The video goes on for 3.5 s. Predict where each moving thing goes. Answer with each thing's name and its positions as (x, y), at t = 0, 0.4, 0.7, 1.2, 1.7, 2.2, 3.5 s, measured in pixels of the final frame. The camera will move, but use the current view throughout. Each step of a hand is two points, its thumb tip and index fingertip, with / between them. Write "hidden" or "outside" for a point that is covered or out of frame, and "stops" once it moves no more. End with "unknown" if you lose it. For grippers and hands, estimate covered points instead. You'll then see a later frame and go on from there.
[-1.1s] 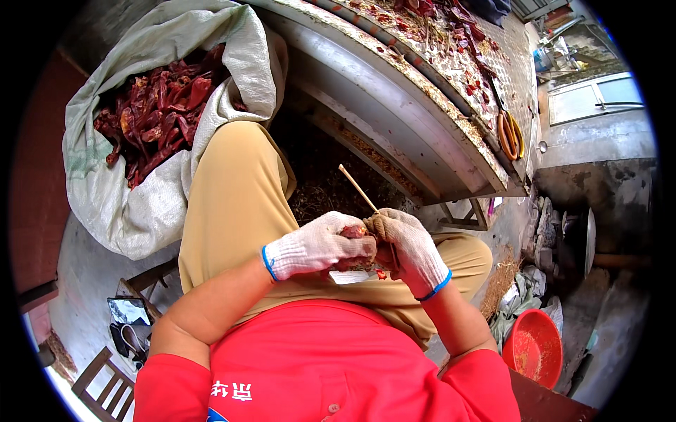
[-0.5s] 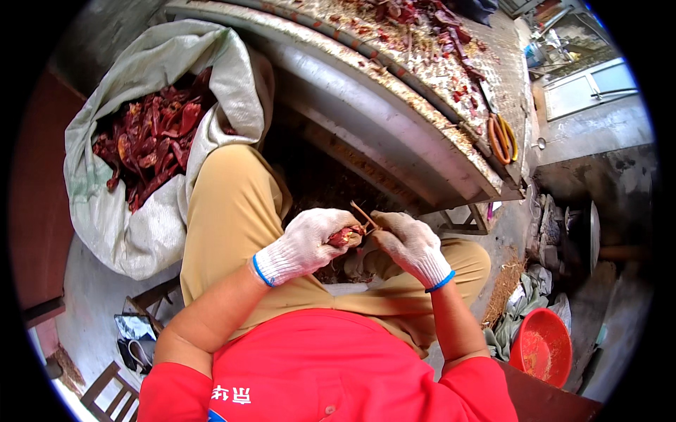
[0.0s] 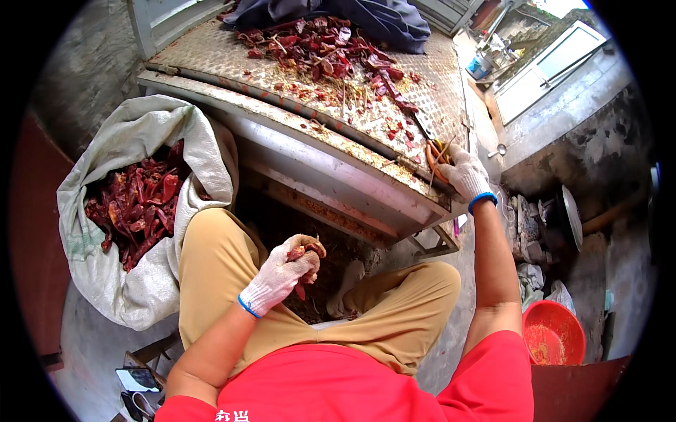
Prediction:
orange-handled scissors: (432, 146) (430, 153) (430, 169) (376, 269) (349, 261) (397, 237) (438, 158)
bunch of dried red chilies: (303, 264) (295, 252) (295, 246) (295, 248) (295, 257) (288, 260) hidden
thin wooden stick: (381, 230) (417, 209) (440, 196) (385, 267) (369, 275) (407, 232) hidden
left hand: (314, 260)/(317, 254) (305, 249)/(307, 240) (303, 240)/(307, 233) (306, 240)/(312, 233) (309, 248)/(315, 247) (303, 238)/(311, 245) (158, 206)/(147, 178)
right hand: (441, 165)/(448, 154) (441, 184)/(448, 177) (435, 203)/(438, 194) (359, 282)/(371, 255) (345, 289)/(362, 260) (396, 237)/(406, 237) (324, 265)/(323, 251)

